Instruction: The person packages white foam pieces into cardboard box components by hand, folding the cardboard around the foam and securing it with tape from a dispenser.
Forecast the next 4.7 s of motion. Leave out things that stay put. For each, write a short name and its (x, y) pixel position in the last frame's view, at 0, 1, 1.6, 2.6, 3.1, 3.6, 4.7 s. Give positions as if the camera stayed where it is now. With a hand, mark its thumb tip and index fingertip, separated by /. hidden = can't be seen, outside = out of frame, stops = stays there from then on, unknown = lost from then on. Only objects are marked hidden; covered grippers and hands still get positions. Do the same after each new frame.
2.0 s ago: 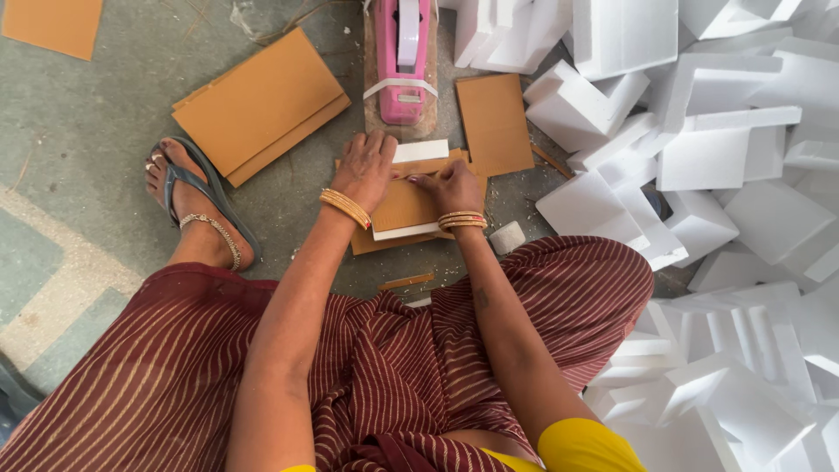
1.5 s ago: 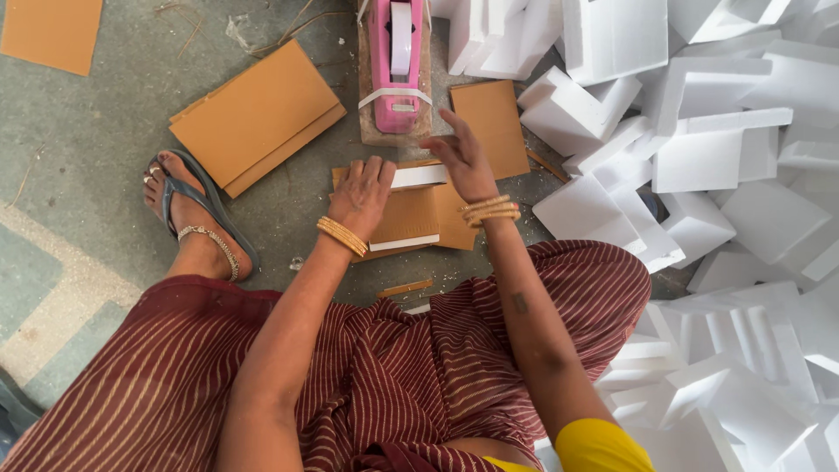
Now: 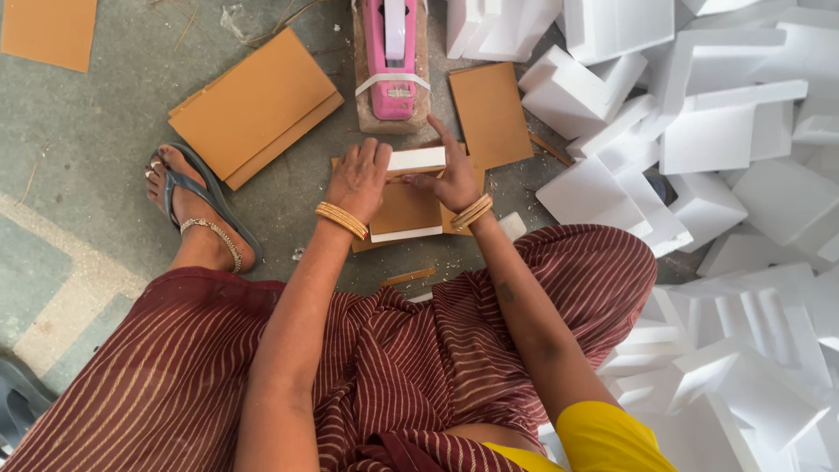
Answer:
foam corner piece covered with cardboard: (406, 194) (377, 184) (380, 178) (399, 179) (401, 180) (398, 185) (407, 207)
left hand: (379, 177)/(383, 155) (375, 210)/(352, 204) (415, 192)/(397, 170) (388, 164)/(376, 141) (392, 165)/(380, 136) (374, 174)/(378, 152) (389, 203)/(393, 187)
right hand: (408, 185)/(432, 121) (408, 205)/(419, 141) (414, 170)/(388, 137) (411, 179)/(410, 175) (407, 167)/(419, 171) (435, 152)/(435, 115) (412, 177)/(420, 132)

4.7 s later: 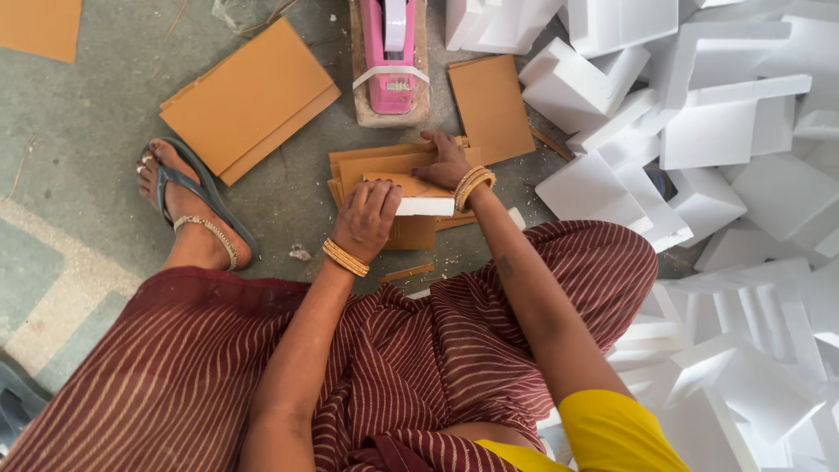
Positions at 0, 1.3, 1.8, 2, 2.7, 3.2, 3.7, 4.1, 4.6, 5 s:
foam corner piece covered with cardboard: (409, 206) (411, 169) (409, 166) (410, 172) (409, 164) (402, 170) (405, 176) (410, 197) (377, 161) (415, 162)
left hand: (391, 202)/(396, 186) (393, 172)/(383, 137) (391, 164)/(375, 133) (390, 156)/(373, 123) (389, 156)/(385, 126) (383, 180)/(380, 149) (387, 180)/(388, 153) (391, 199)/(400, 176) (348, 165)/(333, 147) (342, 179)/(332, 155)
right hand: (415, 174)/(423, 129) (443, 166)/(430, 124) (404, 92)/(408, 100) (418, 177)/(416, 176) (414, 165)/(427, 166) (412, 117)/(421, 80) (406, 141)/(428, 86) (414, 170)/(441, 117) (420, 172)/(423, 144) (449, 172)/(474, 120)

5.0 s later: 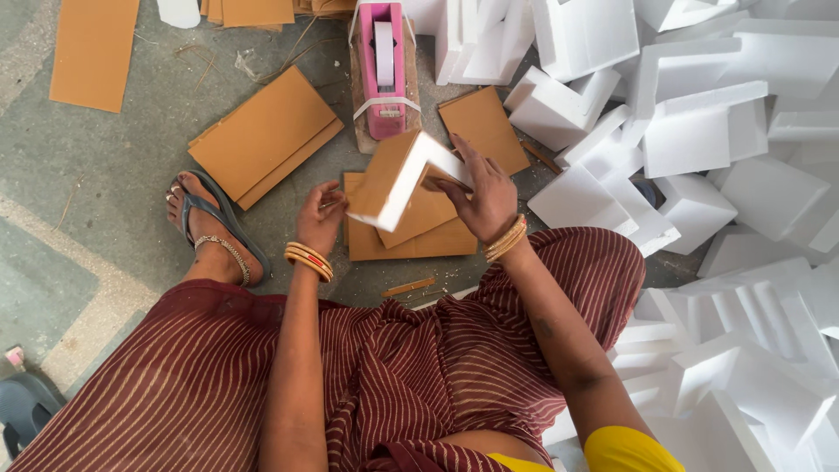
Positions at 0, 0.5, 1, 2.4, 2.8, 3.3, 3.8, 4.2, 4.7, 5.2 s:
foam corner piece covered with cardboard: (406, 178) (456, 258) hidden hidden hidden hidden hidden hidden hidden hidden
white L-shaped foam piece: (582, 205) (582, 205) (582, 205) (544, 139) (417, 189) (448, 197) (450, 194) (462, 173) (426, 216) (409, 219)
long brown cardboard sheet: (422, 210) (422, 210) (422, 210) (422, 210) (422, 210) (422, 210) (390, 201) (395, 211) (381, 218) (399, 174)
left hand: (347, 202)/(337, 182) (362, 219)/(357, 202) (370, 220)/(361, 204) (374, 232)/(349, 202) (347, 207)/(335, 200) (368, 214)/(333, 194) (393, 212)/(352, 181) (366, 201)/(348, 192) (351, 199)/(342, 206) (389, 215)/(363, 192)
right hand: (438, 186)/(456, 137) (484, 220)/(473, 179) outside (625, 136)/(633, 113) (463, 170)/(464, 160) (486, 183)/(492, 170) (490, 181)/(497, 166) (505, 168)/(510, 152) (459, 192)/(463, 174) (439, 210)/(455, 155)

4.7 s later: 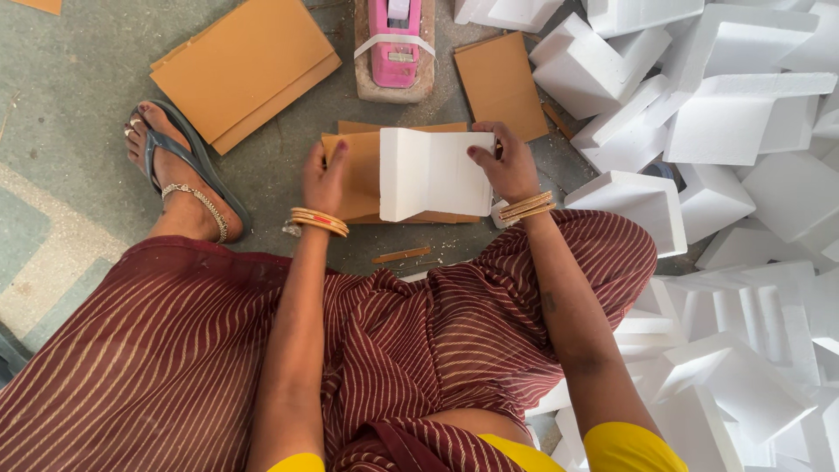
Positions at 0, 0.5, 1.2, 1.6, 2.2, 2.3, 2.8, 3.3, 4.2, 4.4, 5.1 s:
white L-shaped foam piece: (433, 173) (411, 175) (391, 146) (382, 149) (385, 174) (387, 172) (389, 176) (386, 175) (399, 174) (401, 176) (389, 152)
long brown cardboard sheet: (387, 174) (411, 127) (399, 117) (391, 119) (390, 171) (391, 169) (391, 170) (388, 170) hidden hidden hidden
small brown cardboard sheet: (501, 88) (501, 88) (501, 88) (501, 88) (501, 88) (501, 88) (501, 88) (501, 88) (497, 78) (496, 82) (398, 174)
left hand: (348, 146)/(337, 154) (393, 171)/(366, 142) (379, 178)/(348, 171) (366, 183)/(341, 173) (382, 157)/(366, 128) (385, 156)/(373, 127) (390, 164)/(370, 119) (354, 141)/(352, 134) (393, 160)/(374, 127) (396, 161)/(377, 128) (398, 140)/(387, 122)
right hand: (471, 149)/(478, 128) (447, 168)/(469, 106) (431, 177)/(444, 142) (421, 190)/(437, 155) (404, 200)/(427, 194) (409, 192)/(434, 185) (403, 156)/(410, 124) (401, 156)/(410, 120) (470, 116)/(518, 64) (472, 117)/(525, 64) (396, 208)/(426, 161)

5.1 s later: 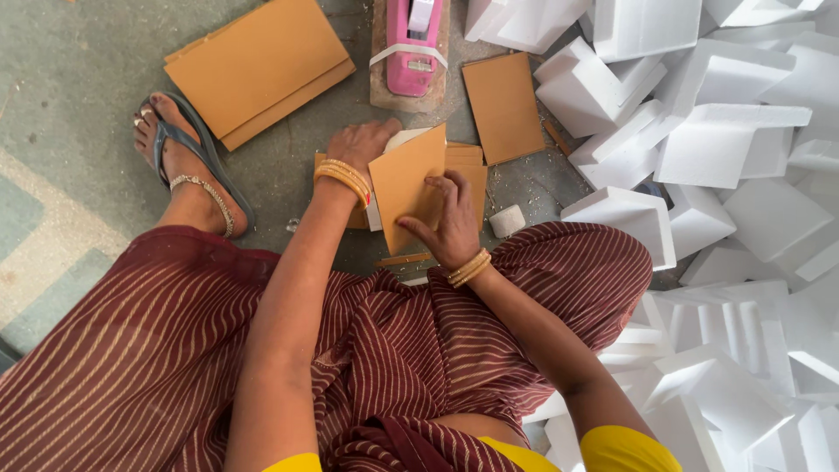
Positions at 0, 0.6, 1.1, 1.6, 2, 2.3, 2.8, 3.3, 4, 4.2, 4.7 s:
white L-shaped foam piece: (391, 164) (410, 172) (410, 171) (415, 181) (412, 179) (411, 178) (411, 175) (409, 174) (407, 173) (410, 172) (404, 168)
left hand: (404, 154)/(394, 135) (415, 175)/(392, 138) (401, 174)/(389, 139) (401, 174)/(398, 147) (397, 174)/(386, 129) (392, 176)/(376, 147) (405, 173)/(374, 142) (396, 168)/(371, 136) (393, 159)/(382, 129) stops
right hand: (400, 219)/(433, 177) (417, 171)/(431, 156) (406, 179)/(421, 159) (426, 171)/(449, 134) (417, 174)/(424, 152) (419, 171)/(427, 147) (415, 172)/(422, 144) (414, 168)/(420, 148) (430, 160)/(424, 139) (450, 56)/(447, 62) (428, 136)/(428, 138)

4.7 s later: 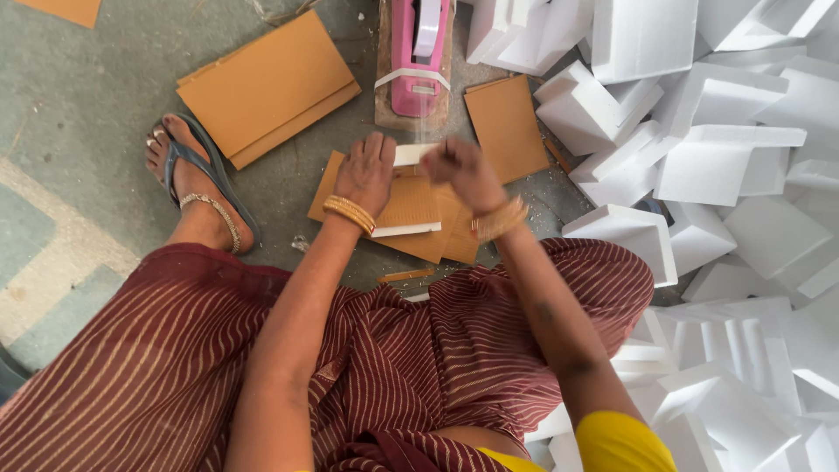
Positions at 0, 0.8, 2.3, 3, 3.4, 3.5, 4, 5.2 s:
white L-shaped foam piece: (406, 187) (414, 184) (403, 213) (406, 192) (382, 164) (379, 159) (385, 185) (402, 181)
long brown cardboard sheet: hidden hidden (408, 187) hidden hidden hidden (385, 187) (402, 184)
small brown cardboard sheet: (408, 199) (410, 194) (402, 225) (403, 205) (392, 173) (382, 164) (384, 195) (400, 194)
left hand: (396, 173)/(388, 148) (401, 169)/(394, 145) (375, 197)/(385, 176) (389, 179)/(386, 150) (356, 171)/(333, 150) (342, 173)/(314, 161) (427, 243)/(415, 245) (392, 159)/(385, 142)
right hand: (430, 157)/(430, 159) (416, 175)/(436, 180) (413, 170)/(432, 120) (400, 188)/(427, 132) (404, 185)/(443, 145) (410, 185)/(445, 144) (414, 178)/(405, 138) (419, 185)/(420, 183)

